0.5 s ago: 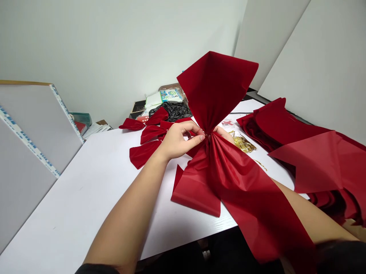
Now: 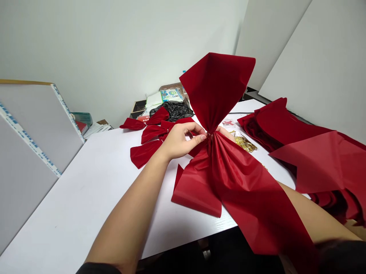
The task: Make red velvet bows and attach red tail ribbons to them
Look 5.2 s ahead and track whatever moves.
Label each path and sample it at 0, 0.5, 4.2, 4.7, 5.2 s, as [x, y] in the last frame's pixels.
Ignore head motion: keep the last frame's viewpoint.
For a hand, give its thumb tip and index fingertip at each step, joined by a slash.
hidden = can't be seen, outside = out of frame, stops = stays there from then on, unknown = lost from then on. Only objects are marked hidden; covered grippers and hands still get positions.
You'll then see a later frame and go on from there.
left hand: [207, 137]/[204, 137] [209, 139]/[203, 137] [209, 137]/[202, 140] [204, 133]/[211, 131] [206, 135]/[205, 137]

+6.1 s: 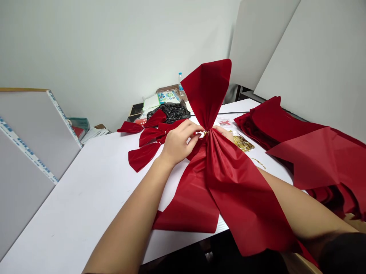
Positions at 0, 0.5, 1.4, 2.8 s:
left hand: [198, 134]/[203, 131] [202, 138]/[202, 139] [205, 135]/[205, 135] [203, 139]/[199, 147]

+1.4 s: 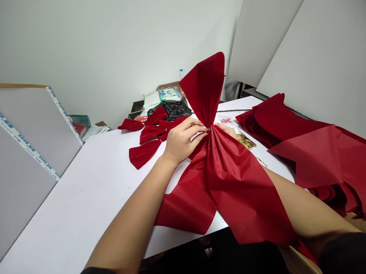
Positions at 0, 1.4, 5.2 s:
left hand: [206, 133]/[206, 132] [204, 136]/[200, 144] [189, 141]/[186, 147]
right hand: [206, 133]/[207, 133] [203, 138]/[207, 137] [208, 133]/[197, 139]

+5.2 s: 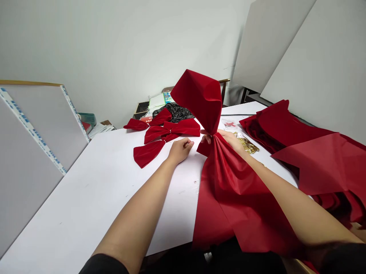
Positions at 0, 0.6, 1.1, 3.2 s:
red velvet bow with tail ribbons: [220, 152] [216, 155] [217, 152] [324, 259]
left hand: [193, 142]/[190, 148] [212, 136]/[211, 137] [205, 132]/[206, 135] [197, 147]/[190, 155]
right hand: [213, 135]/[201, 141] [214, 134]/[205, 126] [217, 132]/[205, 129] [341, 257]/[321, 248]

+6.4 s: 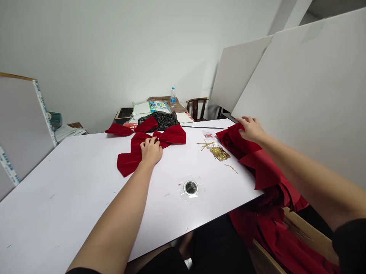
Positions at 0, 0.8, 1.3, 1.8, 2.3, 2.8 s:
red notched tail ribbon: [247, 141] [256, 112] [220, 85] [199, 111] [183, 153] [165, 159]
left hand: [160, 146]/[161, 144] [171, 138]/[173, 139] [191, 119]/[202, 113] [180, 131]/[180, 124] [164, 99]/[157, 96] [149, 96]/[141, 103]
right hand: [240, 130]/[237, 119] [273, 40]/[268, 37] outside unknown

